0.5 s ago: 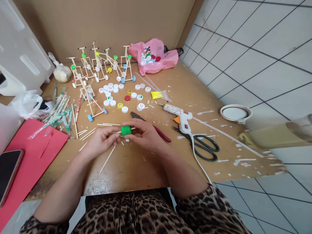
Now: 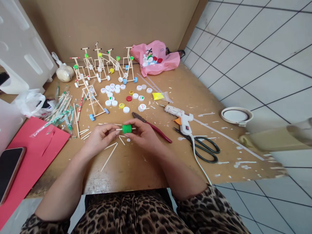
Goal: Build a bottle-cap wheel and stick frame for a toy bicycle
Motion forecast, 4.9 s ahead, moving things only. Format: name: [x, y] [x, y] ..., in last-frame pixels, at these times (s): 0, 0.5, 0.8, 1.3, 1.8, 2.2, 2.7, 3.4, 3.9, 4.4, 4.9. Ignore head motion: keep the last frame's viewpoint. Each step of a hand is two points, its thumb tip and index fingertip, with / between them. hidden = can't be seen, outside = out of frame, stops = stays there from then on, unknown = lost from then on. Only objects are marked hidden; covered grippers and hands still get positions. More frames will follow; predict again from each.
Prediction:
green bottle-cap wheel on a wooden stick axle: [127, 129] [126, 131] [126, 131] [127, 131] [126, 131] [125, 129] [124, 130] [120, 132] [119, 133] [123, 128] [126, 126]
left hand: [121, 132]/[122, 132] [123, 131]/[120, 139] [123, 131]/[119, 142] [121, 132]/[120, 141] [121, 131]/[120, 141] [121, 130]/[122, 135] [124, 135]/[127, 124] [125, 136]/[126, 125] [124, 137]/[124, 131] [125, 134]/[123, 121] [120, 128]/[120, 132]
right hand: [123, 133]/[121, 125] [122, 134]/[117, 127] [123, 134]/[118, 128] [123, 135]/[119, 129] [123, 134]/[118, 128] [123, 134]/[119, 125] [122, 136]/[123, 126] [124, 129]/[127, 133] [123, 131]/[127, 136] [124, 125]/[129, 131] [129, 127]/[129, 122]

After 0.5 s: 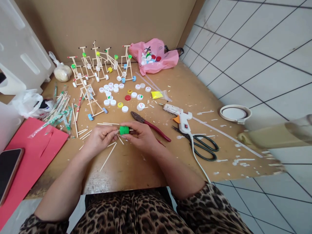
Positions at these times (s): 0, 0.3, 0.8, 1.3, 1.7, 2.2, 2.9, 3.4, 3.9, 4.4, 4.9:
green bottle-cap wheel on a wooden stick axle: [124, 130] [125, 130] [125, 131] [125, 130] [124, 128] [122, 130] [118, 131] [117, 132] [121, 128] [124, 126] [119, 126]
left hand: [121, 131]/[119, 139] [122, 131]/[118, 141] [120, 131]/[119, 141] [119, 131]/[119, 140] [120, 129]/[121, 135] [122, 135]/[126, 123] [124, 135]/[125, 125] [123, 136]/[123, 130] [123, 134]/[121, 121] [118, 128]/[119, 131] [117, 130]/[118, 120]
right hand: [121, 134]/[116, 126] [121, 134]/[116, 128] [122, 134]/[118, 128] [121, 134]/[117, 128] [122, 133]/[118, 124] [120, 135]/[121, 126] [122, 129]/[125, 132] [121, 131]/[126, 136] [122, 124]/[128, 130] [128, 126]/[127, 121] [121, 129]/[112, 122]

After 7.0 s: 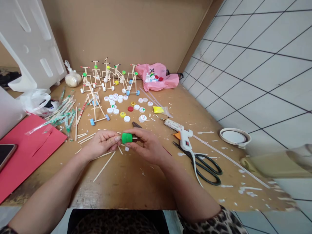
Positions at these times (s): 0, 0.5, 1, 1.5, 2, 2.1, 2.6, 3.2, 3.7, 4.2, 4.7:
green bottle-cap wheel on a wooden stick axle: [127, 138] [128, 137] [127, 135] [128, 136] [128, 135] [127, 137] [128, 139] [128, 137] [124, 131] [123, 133] [120, 137]
left hand: [125, 136]/[118, 147] [127, 137]/[118, 147] [125, 134]/[116, 147] [126, 135]/[117, 145] [120, 136]/[124, 140] [120, 136]/[123, 142] [122, 138]/[121, 149] [124, 139]/[122, 145] [111, 127]/[113, 125] [113, 132]/[117, 133] [112, 130]/[114, 129]
right hand: [125, 142]/[122, 136] [125, 141]/[121, 137] [122, 142]/[120, 130] [126, 139]/[121, 132] [126, 139]/[121, 132] [126, 140]/[121, 134] [125, 143]/[122, 137] [125, 144]/[124, 123] [125, 136]/[123, 130] [125, 135]/[121, 132] [130, 135]/[125, 133]

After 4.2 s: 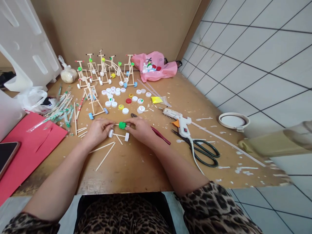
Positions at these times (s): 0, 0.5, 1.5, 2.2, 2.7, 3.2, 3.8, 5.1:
green bottle-cap wheel on a wooden stick axle: [122, 125] [120, 129] [122, 124] [121, 128] [122, 130] [121, 130] [120, 130] [115, 124]
left hand: [112, 124]/[116, 125] [111, 122]/[114, 122] [119, 127]/[120, 119] [125, 133]/[123, 123] [124, 131]/[123, 124] [123, 134]/[122, 125] [124, 132]/[121, 124] [120, 126]/[117, 120]
right hand: [125, 127]/[121, 124] [130, 127]/[125, 124] [128, 126]/[125, 129] [124, 133]/[121, 126] [122, 134]/[120, 126] [121, 134]/[119, 127] [122, 133]/[119, 127] [124, 129]/[122, 123]

